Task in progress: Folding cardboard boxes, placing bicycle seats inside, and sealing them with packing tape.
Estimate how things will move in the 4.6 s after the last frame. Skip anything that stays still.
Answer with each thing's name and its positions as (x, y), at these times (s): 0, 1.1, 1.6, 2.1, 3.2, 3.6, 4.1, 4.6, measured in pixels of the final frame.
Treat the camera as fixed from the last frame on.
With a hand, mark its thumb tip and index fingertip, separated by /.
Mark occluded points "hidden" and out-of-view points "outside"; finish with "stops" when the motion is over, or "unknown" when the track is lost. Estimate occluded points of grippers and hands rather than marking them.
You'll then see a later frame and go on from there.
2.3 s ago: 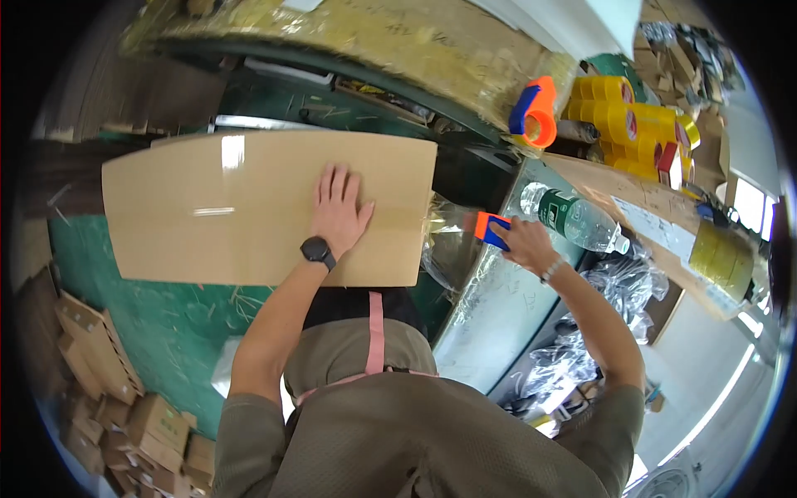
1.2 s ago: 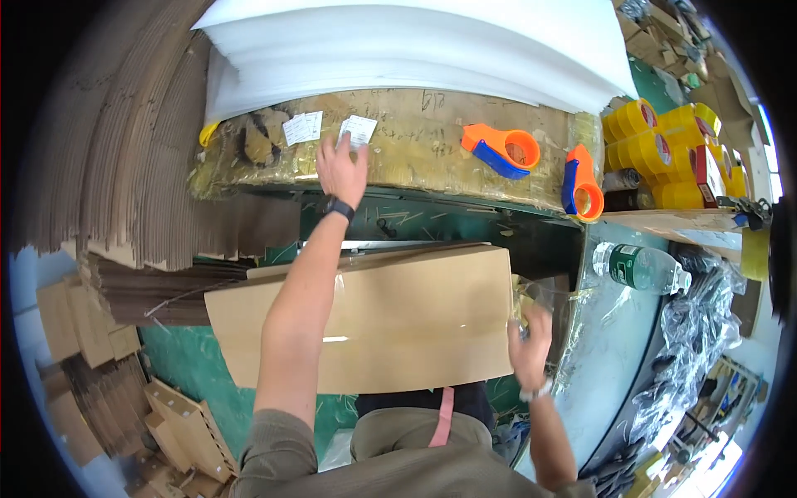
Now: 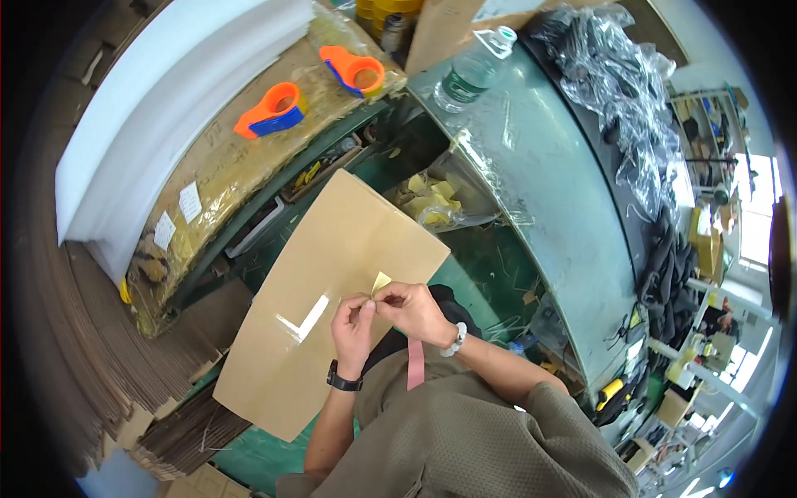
long taped cardboard box: (326, 299) (326, 299) (326, 299) (326, 299) (326, 299) (326, 299) (326, 299) (313, 316)
white printed label: (379, 286) (439, 275) (400, 284) (368, 307) (284, 426) (287, 404) hidden hidden
yellow label backing paper: (381, 283) (441, 273) (422, 262) hidden hidden hidden hidden hidden
left hand: (370, 303)/(370, 303) (420, 287)/(423, 295) (392, 299)/(394, 303) (364, 324)/(362, 317) (281, 432)/(282, 425) (285, 410)/(283, 402) (271, 415)/(277, 411) (261, 409)/(274, 402)
right hand: (378, 303)/(376, 300) (434, 297)/(435, 302) (442, 248)/(440, 253) (443, 216)/(437, 217) (297, 407)/(297, 396) (294, 413)/(293, 402) (318, 307)/(319, 291) (325, 235)/(339, 222)

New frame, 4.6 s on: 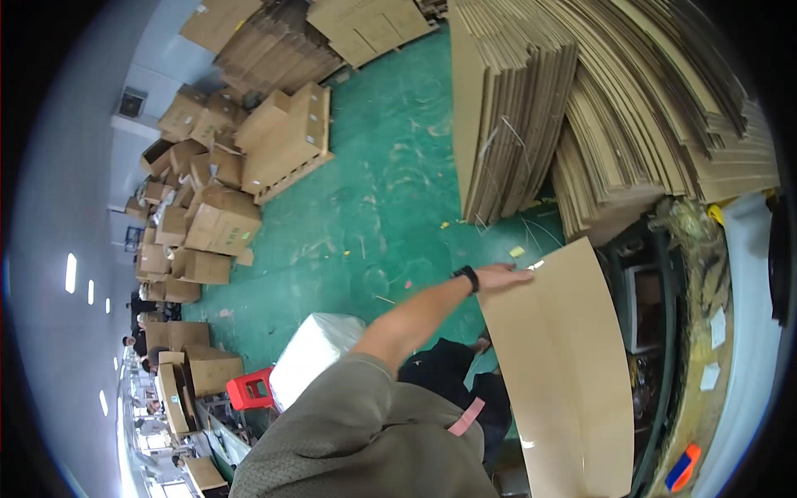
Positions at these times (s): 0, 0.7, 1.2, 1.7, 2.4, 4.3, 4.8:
long taped cardboard box: (563, 367) (494, 314) (338, 186) (252, 180) (237, 155) (271, 124) hidden
left hand: (538, 281)/(519, 269) (417, 248)/(419, 271) (264, 209)/(276, 226) (218, 229)/(228, 241) (214, 181)/(217, 192) (264, 176)/(266, 177) (300, 136)/(303, 138)
right hand: (601, 408)/(599, 421) (624, 276)/(630, 298) (405, 118)/(429, 129) (291, 105)/(309, 106) (271, 114)/(281, 117) (264, 162)/(271, 163) (293, 164)/(298, 169)

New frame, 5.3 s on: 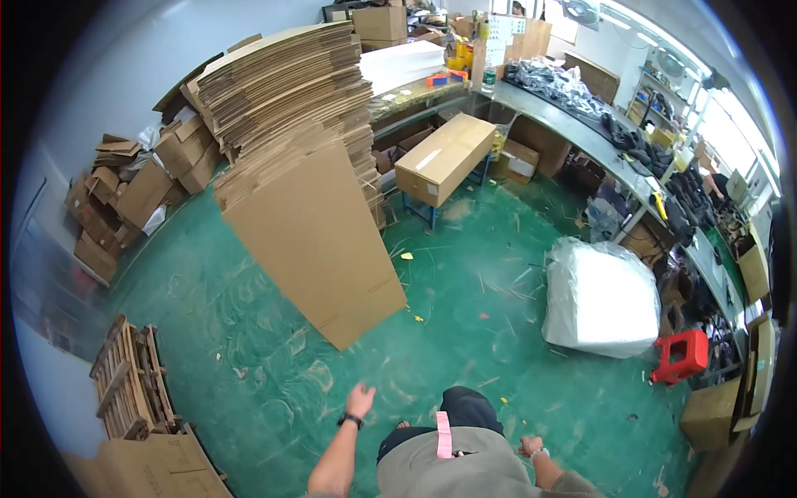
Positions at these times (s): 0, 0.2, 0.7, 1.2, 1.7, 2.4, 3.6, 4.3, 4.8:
long foldable cardboard box: (319, 243) (319, 243) (319, 243) (330, 264) (410, 140) (434, 144) (452, 120) (459, 128) (458, 135)
left hand: (370, 388)/(361, 386) (357, 261)/(340, 251) (302, 188)/(283, 174) (317, 192)/(306, 177) (449, 78)/(447, 74) (435, 78)/(422, 73) (490, 81)/(485, 78) (400, 104)/(393, 121) (454, 109)/(435, 119)
right hand: (520, 439)/(520, 445) (515, 399)/(514, 403) (506, 221)/(507, 227) (475, 158)/(480, 162) (454, 75)/(447, 65) (487, 107)/(485, 107) (465, 59)/(470, 60) (468, 70)/(468, 72) (475, 92)/(465, 91)

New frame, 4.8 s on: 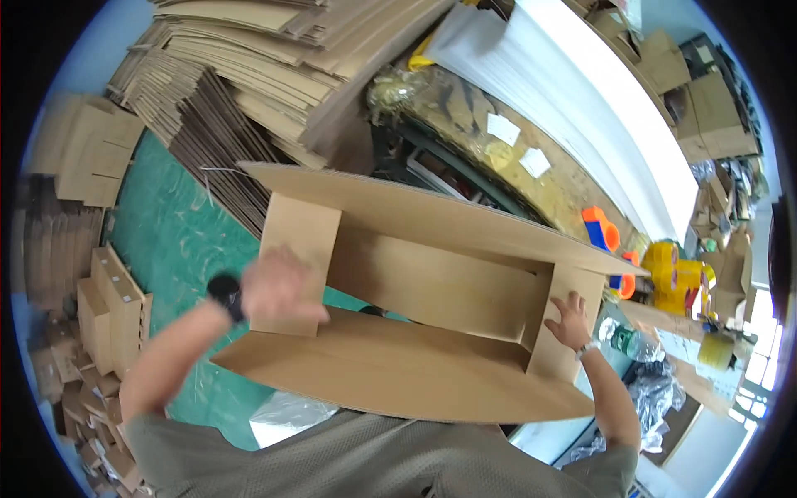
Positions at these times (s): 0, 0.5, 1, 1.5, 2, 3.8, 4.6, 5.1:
orange and blue tape dispenser: (624, 279) (624, 279) (624, 279) (627, 270) (614, 221) (380, 309) (282, 256) (285, 251)
long foldable cardboard box: (417, 296) (438, 281) (490, 287) (480, 280) (448, 275) (340, 252) (372, 265) (365, 269)
left hand: (314, 325)/(304, 277) (383, 299)/(353, 287) (397, 303)/(404, 281) (418, 286)/(412, 246) (432, 290)/(430, 254) (333, 273)/(363, 277) (285, 230)/(288, 236) (272, 228)/(295, 223)
right hand: (547, 322)/(553, 298) (533, 272)/(542, 253) (484, 305)/(508, 270) (612, 269)/(622, 272) (617, 237)/(626, 213) (420, 350)/(386, 318) (316, 276)/(292, 244) (317, 274)/(298, 244)

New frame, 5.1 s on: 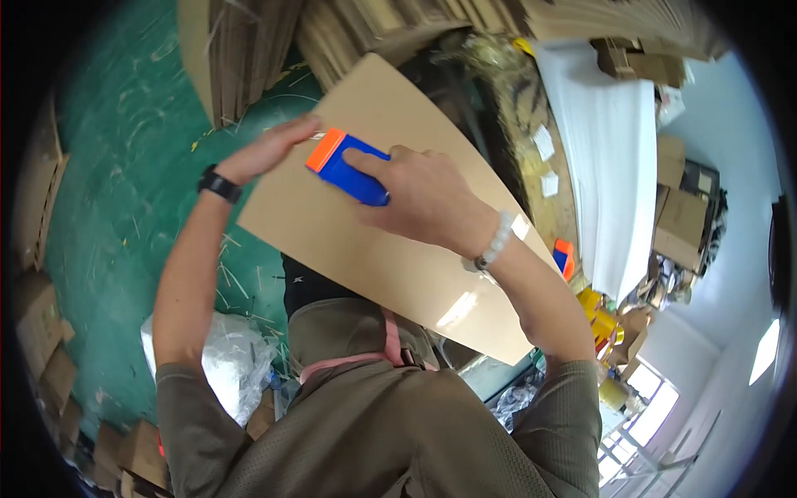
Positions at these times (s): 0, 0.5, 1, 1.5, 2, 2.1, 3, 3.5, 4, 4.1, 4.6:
orange and blue tape dispenser: (350, 167) (515, 306) (542, 339) (568, 298) stops
long foldable cardboard box: (392, 218) (452, 256) (479, 275) (478, 278) (474, 277) (464, 268) (465, 273) (430, 265) (412, 261) stops
white printed label: hidden hidden hidden hidden hidden hidden hidden hidden (545, 180) (535, 170) (538, 248)
left hand: (310, 120)/(324, 124) (432, 194)/(432, 155) (488, 264)/(503, 235) (479, 261)/(498, 235) (480, 255)/(495, 229) (471, 250)/(483, 222) (175, 175)/(206, 147) (197, 166)/(219, 153) (212, 309)/(209, 301) (218, 346)/(216, 340) (467, 339)/(458, 306)
right hand: (374, 213)/(361, 163) (521, 329)/(519, 302) (546, 355)/(545, 337) (554, 301)/(569, 296) (514, 280)/(502, 269) (506, 280)/(497, 276) (474, 417)/(473, 403) (481, 377)/(476, 374) (546, 189)/(550, 185) (535, 177)/(541, 173) (530, 264)/(551, 251)

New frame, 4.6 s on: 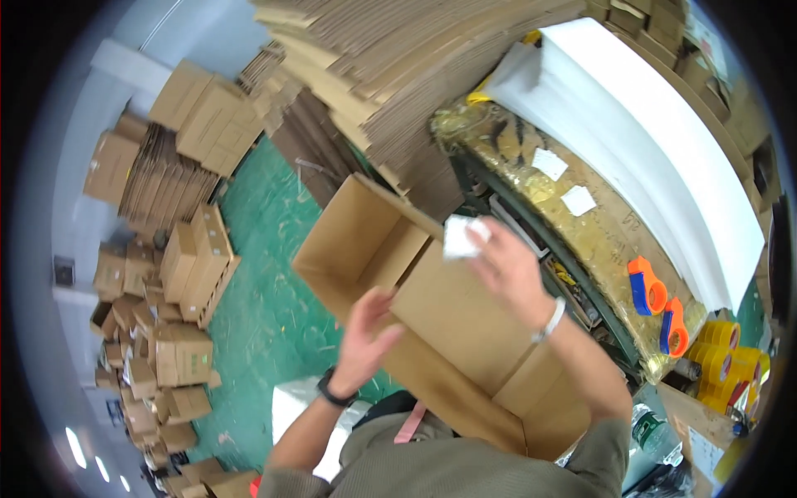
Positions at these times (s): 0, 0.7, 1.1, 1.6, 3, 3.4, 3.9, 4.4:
white printed label: (463, 237) (402, 377) (372, 385) (400, 398) (500, 454) (463, 435) (375, 359) (289, 293)
yellow label backing paper: hidden hidden (373, 384) (402, 397) (504, 454) (465, 435) (587, 423) hidden
left hand: (391, 329)/(379, 296) (379, 373)/(375, 354) (363, 389)/(373, 386) (381, 408)/(386, 397) (476, 457)/(485, 451) (442, 449)/(445, 442) (349, 367)/(354, 364) (271, 301)/(276, 296)
right hand: (480, 261)/(477, 233) (428, 390)/(429, 385) (373, 389)/(371, 389) (410, 400)/(407, 399) (484, 453)/(482, 446) (468, 434)/(464, 436) (586, 437)/(582, 436) (582, 438)/(586, 435)

